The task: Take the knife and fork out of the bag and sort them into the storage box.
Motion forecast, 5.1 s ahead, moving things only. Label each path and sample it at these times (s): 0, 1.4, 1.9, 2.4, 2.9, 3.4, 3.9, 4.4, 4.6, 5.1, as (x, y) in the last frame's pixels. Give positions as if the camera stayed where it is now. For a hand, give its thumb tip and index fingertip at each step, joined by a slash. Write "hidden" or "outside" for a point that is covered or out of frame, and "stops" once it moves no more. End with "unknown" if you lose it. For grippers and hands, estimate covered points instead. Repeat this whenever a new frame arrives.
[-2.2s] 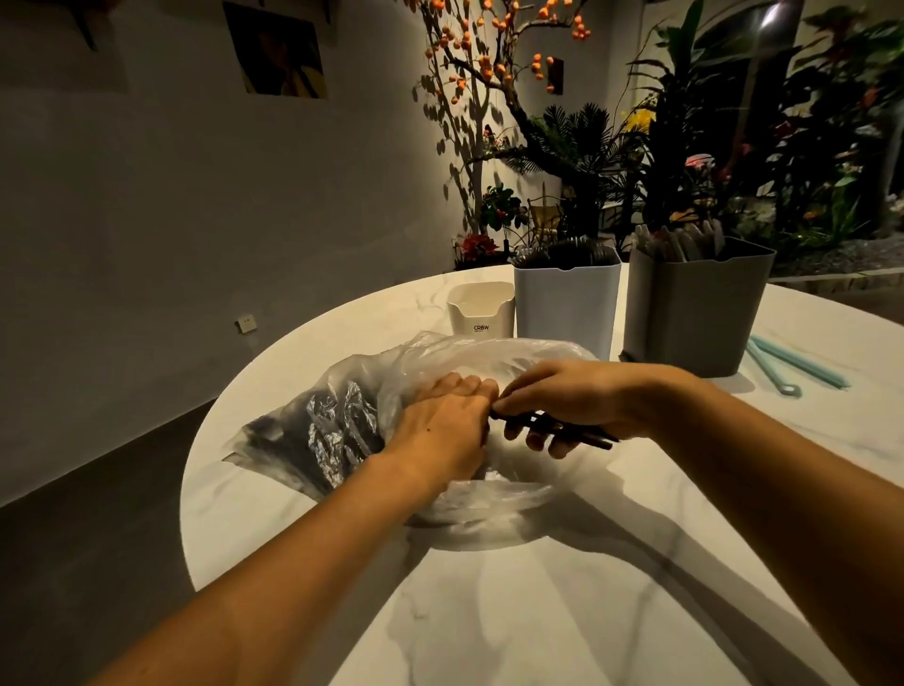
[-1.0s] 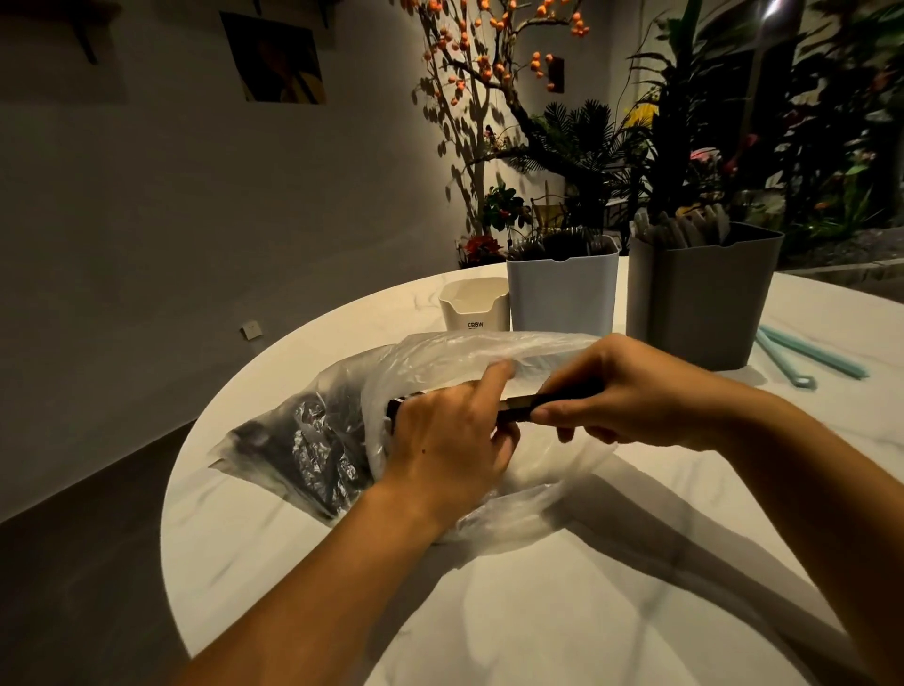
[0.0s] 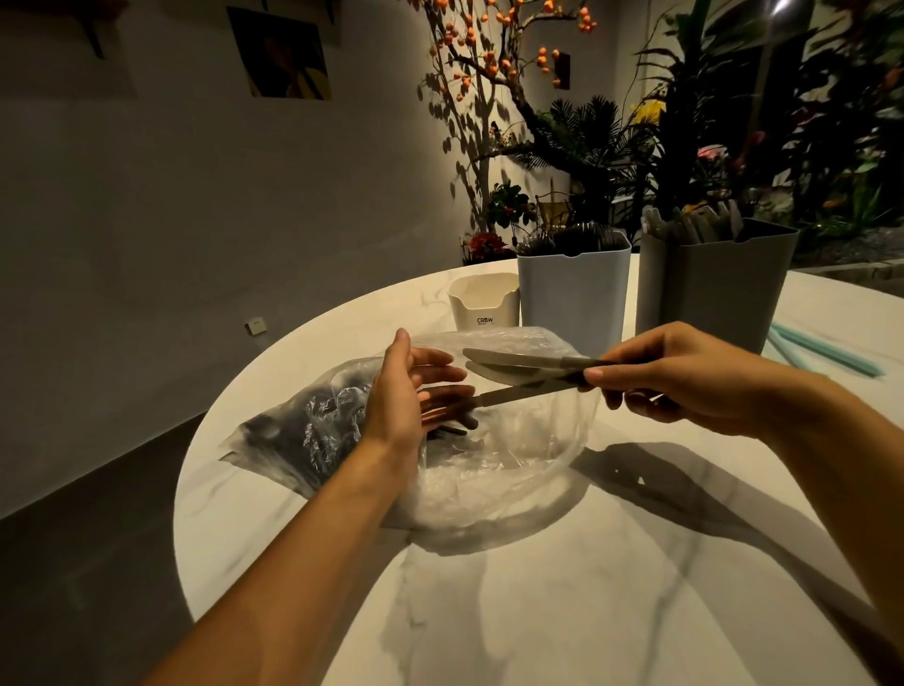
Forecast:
pair of dark plastic knives: (548, 365) (453, 382) (505, 353) (587, 308) (687, 207) (776, 123) hidden hidden hidden hidden
dark plastic fork: (516, 393) (441, 368) (493, 334) (567, 270) (656, 168) (657, 136) (628, 141) (591, 218) (583, 226) hidden
left hand: (402, 331)/(456, 364) (456, 344)/(474, 363) (505, 323)/(535, 358) (580, 271)/(610, 281) (670, 172)/(696, 194) (687, 143)/(686, 140) (643, 164)/(648, 164) (577, 206)/(572, 174) (570, 201)/(568, 179) (537, 194)/(546, 227)
right hand: (592, 381)/(578, 396) (495, 376)/(501, 417) (511, 304)/(503, 310) (585, 235)/(586, 243) (693, 136)/(684, 140) (821, 34)/(814, 32) (640, 93)/(643, 37) (592, 196)/(591, 192) (599, 221)/(585, 221) (536, 210)/(556, 239)

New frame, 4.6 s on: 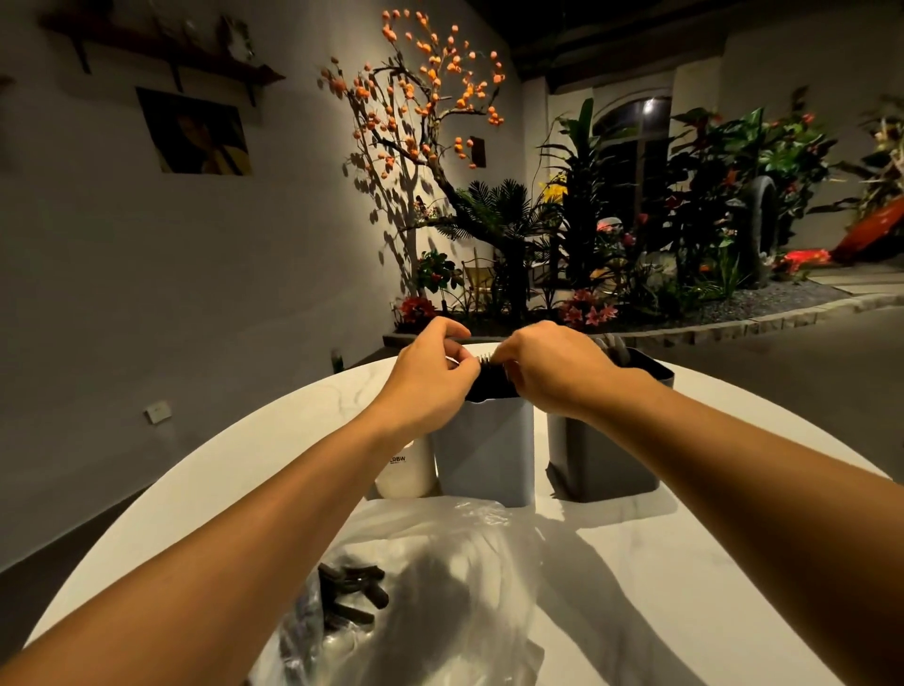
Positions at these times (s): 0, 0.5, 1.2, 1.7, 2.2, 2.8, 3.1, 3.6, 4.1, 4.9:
clear plastic cutlery bag: (367, 601) (367, 601) (288, 617) (284, 631) (282, 645) (294, 634) stops
bunch of dark plastic forks: hidden hidden hidden (310, 601) (345, 601) (383, 557) (387, 557) (410, 526) (359, 516) (349, 554)
small clear plastic utensil: hidden hidden hidden hidden hidden (427, 531) (416, 528) (467, 487) (443, 494) (427, 561)
left hand: (471, 354)/(468, 330) (430, 375)/(442, 406) (307, 654)/(263, 657) (319, 661)/(329, 531) (332, 496)/(350, 502) (345, 549)/(361, 544) (373, 568)/(386, 549) (358, 563)/(341, 506) (341, 505)/(376, 495) (347, 503)/(368, 528)
right hand: (501, 368)/(489, 364) (428, 400)/(452, 423) (354, 627)/(348, 618) (300, 651)/(298, 569) (362, 624)/(347, 592) (422, 557)/(410, 548) (412, 555)/(403, 543) (455, 498)/(450, 505) (428, 510)/(413, 520) (401, 523)/(389, 514)

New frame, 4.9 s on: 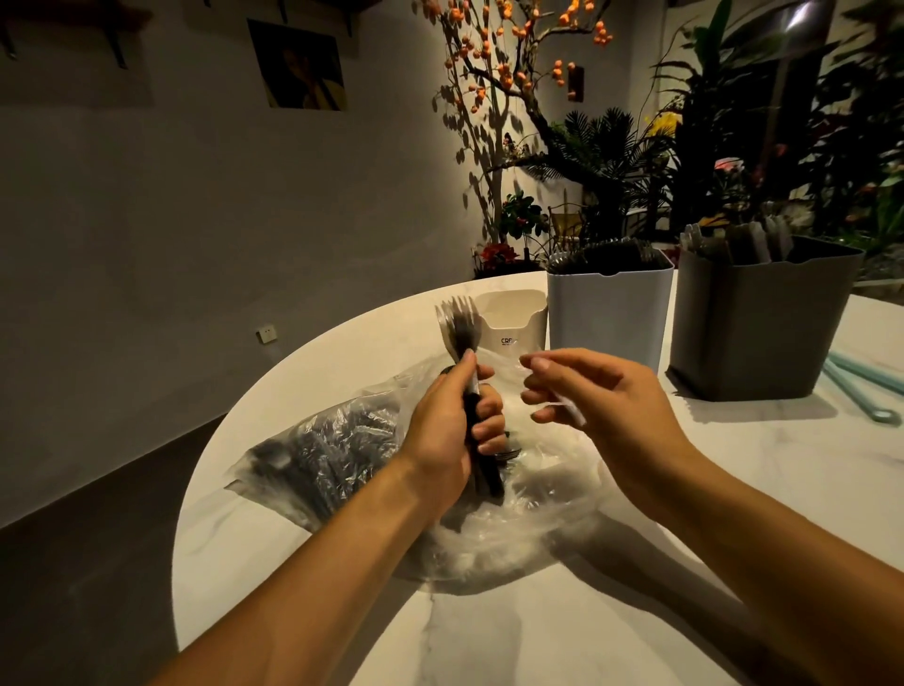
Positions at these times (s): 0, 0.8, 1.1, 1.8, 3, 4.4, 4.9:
bunch of dark plastic forks: (473, 400) (518, 403) (535, 404) (576, 335) (618, 217) hidden hidden
left hand: (472, 354)/(492, 379) (516, 372)/(545, 398) (533, 378)/(562, 403) (563, 333)/(589, 360) (586, 197)/(602, 219) (434, 242)/(467, 276) (490, 345)/(493, 364)
right hand: (538, 359)/(521, 356) (508, 407)/(541, 399) (542, 353)/(545, 346) (578, 297)/(572, 283) (621, 195)/(619, 144) (481, 282)/(483, 286) (476, 442)/(472, 419)

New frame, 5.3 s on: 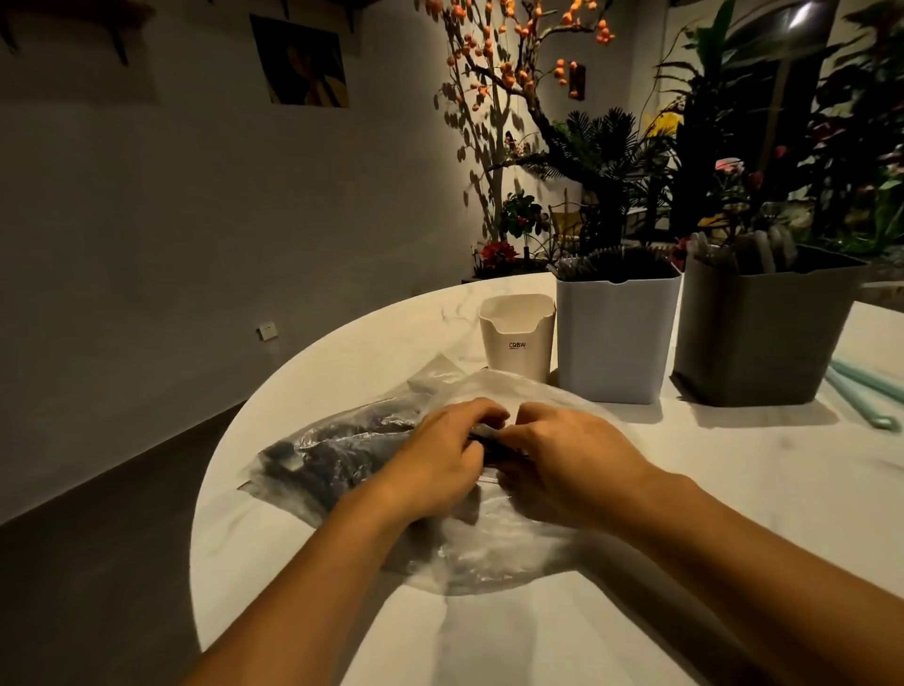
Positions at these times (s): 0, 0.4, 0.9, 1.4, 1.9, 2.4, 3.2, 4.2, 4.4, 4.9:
clear plastic cutlery bag: (431, 474) (425, 476) (452, 472) stops
dark plastic fork: (492, 444) (500, 440) (530, 381) (524, 348) (522, 353) (517, 326) (553, 394) (607, 392) (631, 384) (594, 410)
dark plastic fork: (492, 438) (507, 428) (536, 377) (524, 376) (508, 387) (473, 361) (505, 379) (549, 372) (559, 355) (555, 418)
left hand: (467, 447)/(506, 419) (497, 448)/(501, 422) (526, 394)/(524, 404) (517, 320)/(544, 336) (518, 367)/(546, 364) (474, 341)/(509, 345) (551, 384)/(545, 363) (611, 417)/(593, 377) (491, 326)/(615, 401) (587, 395)/(620, 434)
right hand: (490, 473)/(473, 438) (530, 438)/(512, 420) (592, 340)/(558, 355) (547, 405)/(531, 394) (536, 433)/(522, 433) (557, 394)/(536, 386) (519, 460)/(511, 439) (611, 326)/(589, 337) (621, 321)/(601, 335) (587, 337)/(568, 344)

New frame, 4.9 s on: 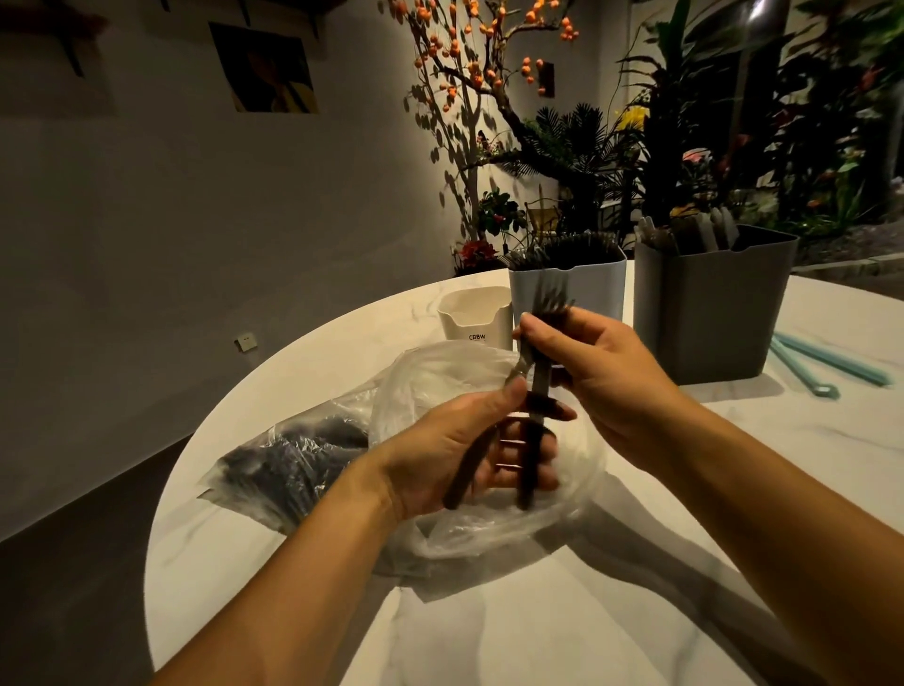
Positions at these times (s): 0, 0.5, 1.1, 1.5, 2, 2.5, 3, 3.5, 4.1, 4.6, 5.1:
clear plastic cutlery bag: (403, 467) (403, 467) (403, 467) (403, 467) (403, 467) (403, 467) (403, 467) (399, 466) (382, 471) (404, 465) (396, 472)
dark plastic fork: (538, 393) (529, 372) (570, 270) (587, 141) (559, 245) (540, 253) hidden hidden hidden hidden hidden
dark plastic fork: (501, 403) (524, 372) (567, 270) (586, 141) (555, 245) (536, 253) hidden hidden hidden hidden hidden
left hand: (527, 379)/(567, 415) (520, 349)/(545, 407) (571, 257)/(601, 272) (597, 138)/(608, 118) (537, 242)/(547, 206) (506, 262)/(525, 234) (468, 254)/(497, 229) (447, 471)/(456, 417) (455, 463)/(447, 386) (480, 455)/(495, 399) (465, 457)/(477, 408)
right hand: (527, 322)/(511, 330) (540, 301)/(517, 292) (577, 209)/(572, 196) (604, 78)/(596, 52) (566, 235)/(553, 221) (565, 257)/(546, 250) (561, 205)/(539, 192) (464, 478)/(462, 449) (452, 463)/(444, 432) (478, 443)/(483, 436) (490, 430)/(486, 417)

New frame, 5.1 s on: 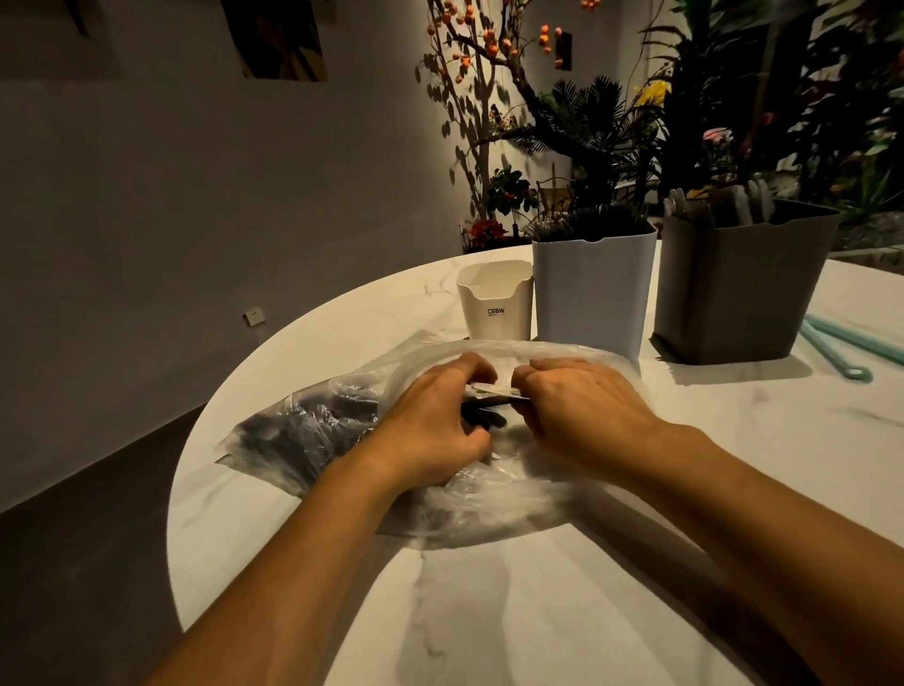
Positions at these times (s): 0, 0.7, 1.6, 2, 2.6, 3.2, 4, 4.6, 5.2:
dark plastic knife: (497, 402) (516, 399) (513, 352) (480, 346) (484, 335) (432, 322) (559, 350) (551, 364) (693, 222)
small clear plastic utensil: (501, 393) (542, 379) (506, 386) (492, 389) (509, 348) (470, 394) (503, 432) (502, 331) (635, 193)
left hand: (484, 430)/(497, 381) (498, 429)/(501, 369) (471, 330)/(480, 336) (474, 333)/(501, 341) (535, 352)/(539, 357) (458, 333)/(490, 360) (513, 344)/(533, 397) (551, 327)/(551, 337) (688, 211)/(686, 218)
right hand: (510, 403)/(506, 390) (550, 403)/(548, 434) (548, 404)/(557, 433) (483, 400)/(480, 421) (499, 371)/(480, 385) (489, 390)/(476, 373) (590, 303)/(587, 274) (550, 302)/(561, 218) (696, 169)/(704, 134)

